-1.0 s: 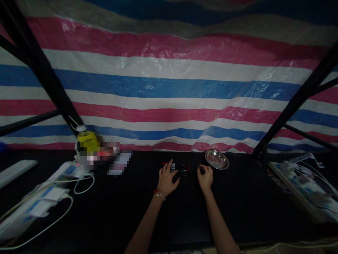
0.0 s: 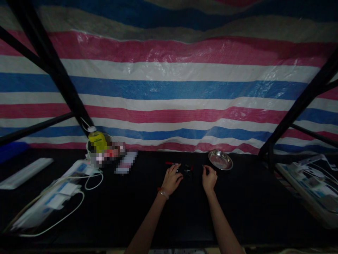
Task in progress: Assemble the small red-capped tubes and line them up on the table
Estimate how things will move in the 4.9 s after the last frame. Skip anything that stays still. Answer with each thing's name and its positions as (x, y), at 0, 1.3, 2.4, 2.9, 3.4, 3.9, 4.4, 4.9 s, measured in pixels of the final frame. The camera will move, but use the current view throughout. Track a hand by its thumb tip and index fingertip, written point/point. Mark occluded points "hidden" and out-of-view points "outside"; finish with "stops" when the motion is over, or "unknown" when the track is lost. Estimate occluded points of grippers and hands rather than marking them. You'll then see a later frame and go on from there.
left hand: (181, 178)/(183, 178) (178, 172)/(180, 170) (183, 176)/(186, 174) (182, 174)/(185, 173) (178, 174)/(182, 170) (176, 173)/(178, 167) (165, 172)/(162, 169) (165, 174)/(164, 174)
right hand: (205, 168)/(204, 167) (188, 174)/(187, 172) (187, 174)/(183, 169) (187, 172)/(188, 171) (183, 171)/(183, 170) (180, 170)/(181, 168) (181, 172)/(182, 169) (180, 173)/(181, 171)

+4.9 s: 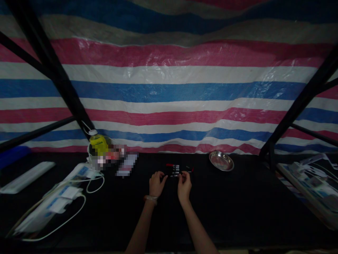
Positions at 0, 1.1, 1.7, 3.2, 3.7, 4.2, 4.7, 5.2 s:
black pen-like tube with silver band: (171, 176) (173, 191) (177, 182) (175, 177) (171, 176) (171, 175) (170, 176) (170, 179)
left hand: (166, 176)/(165, 176) (170, 194)/(169, 194) (172, 186)/(172, 183) (173, 181)/(173, 179) (168, 177)/(169, 175) (166, 177)/(168, 175) (164, 175)/(162, 172) (162, 179)/(162, 177)
right hand: (181, 174)/(182, 172) (190, 194)/(192, 192) (186, 175)/(188, 173) (182, 173)/(183, 171) (176, 173)/(178, 170) (177, 169)/(177, 166) (178, 179)/(178, 176) (180, 181)/(177, 178)

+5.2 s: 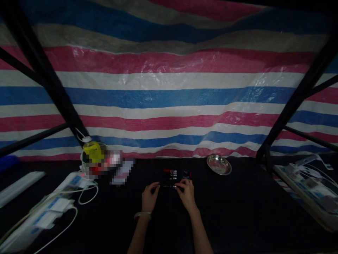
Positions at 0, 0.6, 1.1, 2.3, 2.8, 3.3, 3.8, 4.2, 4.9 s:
left hand: (160, 186)/(160, 183) (157, 183)/(158, 181) (181, 183)/(184, 178) (181, 187)/(185, 181) (181, 188)/(185, 186) (181, 189)/(185, 185) (171, 185)/(172, 182) (160, 181)/(161, 180) (164, 181)/(160, 180)
right hand: (178, 188)/(174, 184) (190, 182)/(188, 177) (193, 184)/(193, 183) (187, 183)/(187, 182) (187, 183)/(187, 181) (184, 184)/(185, 180) (187, 182)/(188, 179) (185, 180)/(186, 177) (181, 177)/(182, 174)

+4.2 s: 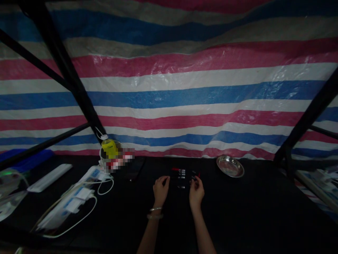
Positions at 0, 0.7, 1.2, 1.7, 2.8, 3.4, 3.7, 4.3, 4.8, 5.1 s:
black pen-like tube with silver band: (177, 177) (177, 177) (175, 179) (170, 176) (173, 177) (175, 180) (176, 181) stops
left hand: (168, 178)/(170, 178) (172, 179)/(169, 178) (169, 179)/(167, 180) (165, 178)/(165, 179) (165, 179)/(164, 178) (168, 180)/(169, 177) (168, 181)/(170, 178) (166, 179)/(168, 179) (146, 168)/(142, 162) (145, 168)/(140, 164)
right hand: (193, 180)/(195, 176) (189, 176)/(190, 173) (184, 178)/(185, 173) (173, 177)/(174, 169) (180, 176)/(179, 173) (183, 182)/(183, 179) (184, 182)/(183, 180) (186, 182)/(183, 181) (196, 178)/(194, 176) (199, 178)/(197, 176)

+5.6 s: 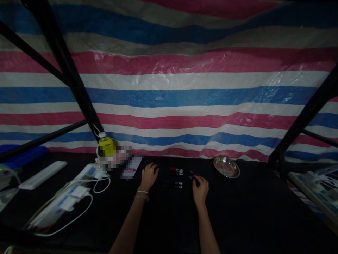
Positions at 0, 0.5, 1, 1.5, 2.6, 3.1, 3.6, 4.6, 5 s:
left hand: (157, 169)/(157, 166) (183, 180)/(187, 177) (190, 183)/(194, 182) (188, 188)/(195, 187) (181, 174)/(181, 171) (181, 176)/(180, 174) (180, 175)/(178, 173) (182, 178)/(180, 175) (172, 177)/(167, 171)
right hand: (195, 180)/(194, 176) (194, 182)/(192, 177) (197, 182)/(196, 179) (197, 180)/(196, 179) (185, 180)/(184, 179) (186, 180)/(185, 178) (185, 180)/(185, 178) (183, 180)/(182, 178) (187, 176)/(186, 176)

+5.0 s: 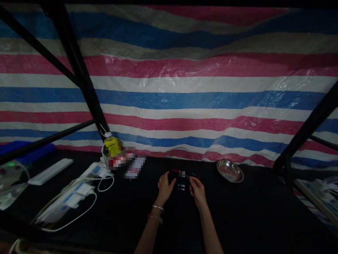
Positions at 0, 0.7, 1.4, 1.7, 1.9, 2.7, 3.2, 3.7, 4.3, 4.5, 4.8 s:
black pen-like tube with silver band: (178, 175) (178, 176) (176, 176) (170, 179) (170, 178) (171, 178) (171, 176) (178, 176) (177, 178) (177, 179) (177, 181)
left hand: (174, 179)/(170, 173) (172, 179)/(171, 173) (170, 180)/(170, 173) (166, 179)/(166, 175) (166, 179)/(165, 174) (167, 179)/(167, 174) (172, 179)/(169, 174) (174, 180)/(174, 178) (170, 175)/(171, 176) stops
right hand: (190, 179)/(189, 178) (186, 178)/(185, 179) (183, 178)/(182, 178) (176, 179)/(175, 180) (176, 180)/(176, 180) (177, 180)/(176, 179) (175, 174)/(176, 169) (184, 172)/(187, 171) (185, 179)/(185, 179) stops

